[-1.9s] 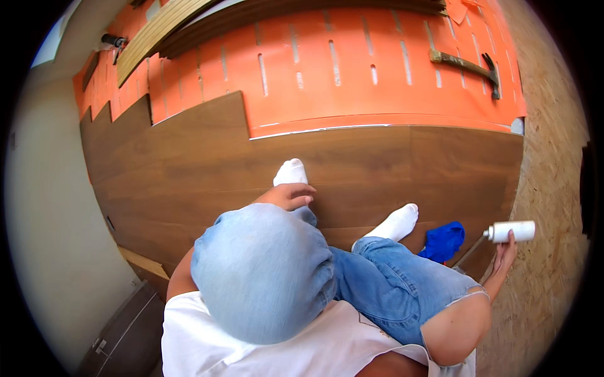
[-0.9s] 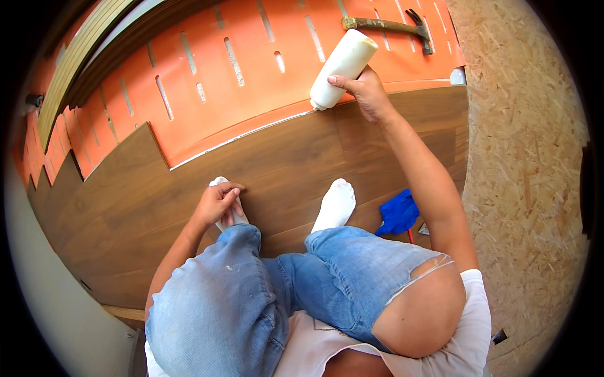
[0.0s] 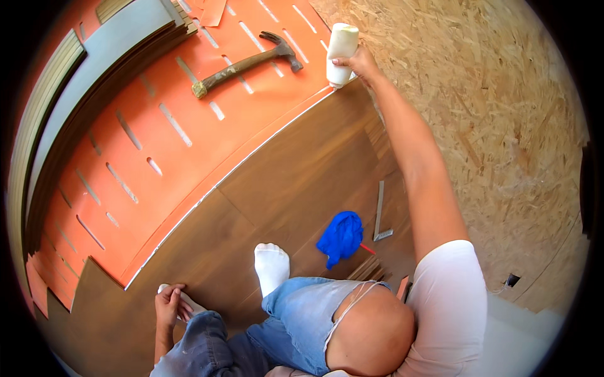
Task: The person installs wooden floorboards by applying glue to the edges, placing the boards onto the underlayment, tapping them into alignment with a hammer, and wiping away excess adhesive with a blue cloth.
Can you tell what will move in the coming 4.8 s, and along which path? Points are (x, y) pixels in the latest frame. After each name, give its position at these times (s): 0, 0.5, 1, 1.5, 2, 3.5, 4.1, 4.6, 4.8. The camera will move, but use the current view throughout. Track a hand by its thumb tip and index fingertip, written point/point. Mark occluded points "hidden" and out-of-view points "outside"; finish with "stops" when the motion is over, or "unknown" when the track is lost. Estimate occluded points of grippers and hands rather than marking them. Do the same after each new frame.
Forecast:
white glue bottle: (342, 55) (336, 146) (356, 180) (353, 183) (355, 178) (358, 184) stops
brown floorboard with grooved underside: (28, 118) (28, 118) (28, 118) (28, 118) (28, 118) (30, 143) (46, 146) (167, 194) (185, 198)
left hand: (176, 289)/(184, 288) (180, 286)/(188, 282) (185, 285)/(192, 280) (186, 288)/(194, 283) (103, 257)/(103, 252) (30, 237)/(24, 227) unknown
right hand: (331, 63)/(335, 51) (350, 157)/(347, 130) (368, 191)/(364, 168) (365, 192)/(359, 166) (365, 191)/(365, 165) (308, 169)/(304, 145) (295, 102)/(293, 83) (313, 56)/(294, 61) (326, 78)/(317, 85)

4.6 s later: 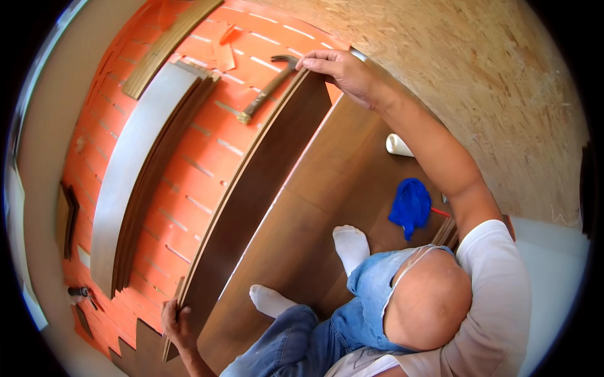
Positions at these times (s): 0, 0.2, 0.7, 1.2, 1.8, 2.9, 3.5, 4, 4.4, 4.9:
claw hammer: (269, 90) (269, 90) (269, 90) (269, 90) (284, 63) (381, 134) (281, 56) (242, 58) (222, 64) (222, 64)
brown floorboard with grooved underside: (243, 203) (275, 198) (274, 202) (280, 207) (269, 221) (256, 163) (253, 157) (227, 176) (267, 180) (231, 213)
left hand: (185, 311)/(179, 301) (192, 301)/(186, 290) (207, 285)/(203, 278) (227, 251)/(230, 257) (248, 255)/(250, 262) (215, 175)/(216, 186) (228, 162)/(227, 170) (240, 165)/(240, 174) (254, 160)/(245, 168) (250, 162)/(243, 173)
right hand: (305, 59)/(297, 68) (326, 70)/(325, 78) (401, 170)/(398, 169) (352, 75)/(349, 70) (284, 53)/(287, 58) (385, 149)/(392, 133) (280, 59)/(289, 54) (251, 45)/(256, 43) (308, 34)/(306, 31) (376, 35)/(377, 34)

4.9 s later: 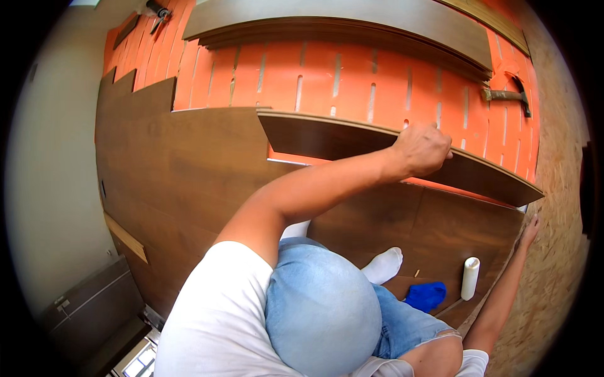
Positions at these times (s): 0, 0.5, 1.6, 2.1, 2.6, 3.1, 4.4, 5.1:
claw hammer: (508, 95) (508, 95) (508, 95) (508, 95) (508, 95) (508, 95) (508, 95) (521, 103)
brown floorboard with grooved underside: (415, 162) (412, 158) (406, 163) (402, 158) (413, 160) (415, 158) (414, 161) (421, 159)
left hand: (448, 155)/(434, 150) (430, 129)/(419, 127) (418, 133)/(407, 133) (394, 126)/(397, 114) (382, 151)/(386, 118) (379, 165)/(385, 122) (371, 180)/(385, 124) (372, 180)/(382, 127)
right hand: (537, 214)/(536, 213) (536, 202)/(532, 201) (535, 199)/(532, 200) (518, 188)/(518, 191) (509, 190)/(514, 195) (506, 193)/(512, 199) (516, 182)/(516, 190) (515, 100)/(514, 103)

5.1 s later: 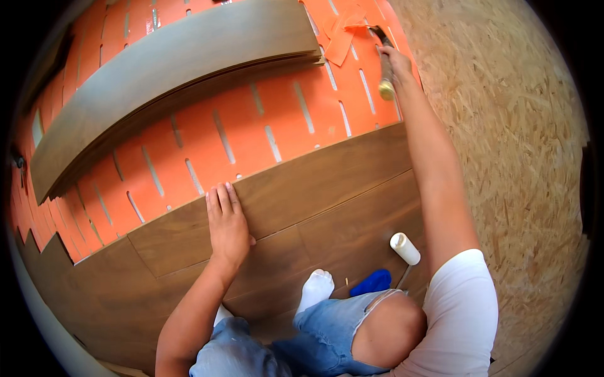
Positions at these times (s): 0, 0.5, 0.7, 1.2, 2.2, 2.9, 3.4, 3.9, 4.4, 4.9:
claw hammer: (385, 61) (356, 112) (329, 103) (328, 121) (305, 129) (240, 153) (184, 155) (171, 156) (158, 172) (178, 162)
left hand: (250, 236)/(227, 186) (251, 234)/(230, 178) (251, 232)/(231, 178) (252, 233)/(232, 179) (251, 227)/(228, 183) (256, 226)/(246, 199) (136, 227)/(131, 220) (137, 212)/(140, 211) (138, 214)/(143, 212) (137, 220)/(139, 215)
right hand: (380, 47)/(381, 50) (346, 105)/(352, 98) (321, 95)/(324, 87) (313, 117)/(316, 105) (309, 122)/(308, 110) (250, 136)/(248, 124) (196, 145)/(195, 132) (191, 141)/(191, 127) (173, 159)/(168, 151) (191, 152)/(182, 140)

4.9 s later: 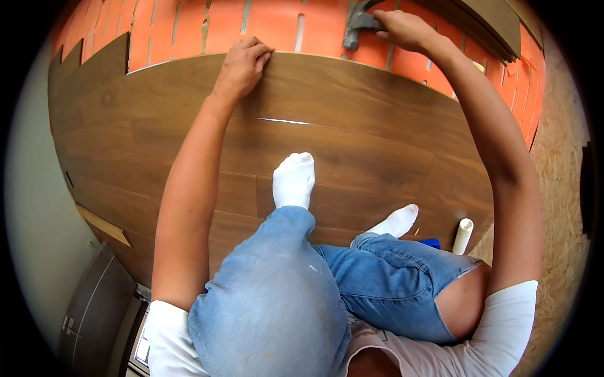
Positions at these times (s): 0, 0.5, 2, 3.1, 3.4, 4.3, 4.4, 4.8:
claw hammer: (401, 29) (427, 49) (520, 122) (512, 109) stops
blue cloth: (429, 244) (429, 244) (429, 244) (429, 244) (419, 249) (260, 122) (275, 124) (373, 147)
left hand: (268, 51)/(271, 49) (264, 52)/(266, 51) (235, 61)/(248, 49) (237, 56)/(253, 50) (237, 55)/(252, 49) (253, 48)/(264, 46) stops
right hand: (381, 32)/(375, 18) (407, 49)/(401, 37) (502, 114)/(502, 108) (435, 234)/(444, 225) (415, 253)/(423, 241) (263, 131)/(243, 118) (283, 135)/(263, 121) (382, 155)/(366, 138)

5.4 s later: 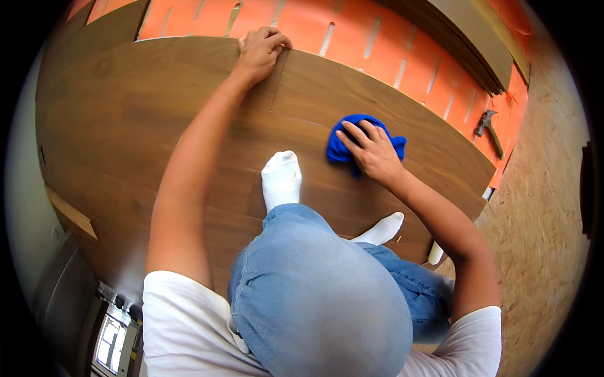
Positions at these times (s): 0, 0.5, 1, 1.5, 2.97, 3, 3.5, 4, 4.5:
blue cloth: (361, 141) (329, 120) (451, 215) (422, 212) (422, 212) (422, 212) (422, 212) hidden hidden
stack of brown floorboards: (448, 19) (448, 19) (448, 19) (448, 19) outside outside (381, 5) (247, 38) (169, 60)
left hand: (279, 44)/(289, 44) (273, 45)/(282, 45) (276, 52)/(285, 52) (264, 60)/(274, 51) outside outside outside (129, 71)/(149, 54) (110, 98)/(127, 82)
right hand: (357, 151)/(342, 131) (324, 131)/(310, 115) (459, 223)/(457, 206) (425, 204)/(424, 200) (510, 123)/(492, 113) (510, 131)/(491, 121) (474, 163)/(460, 146) (457, 114)/(438, 104) (429, 87)/(407, 83)

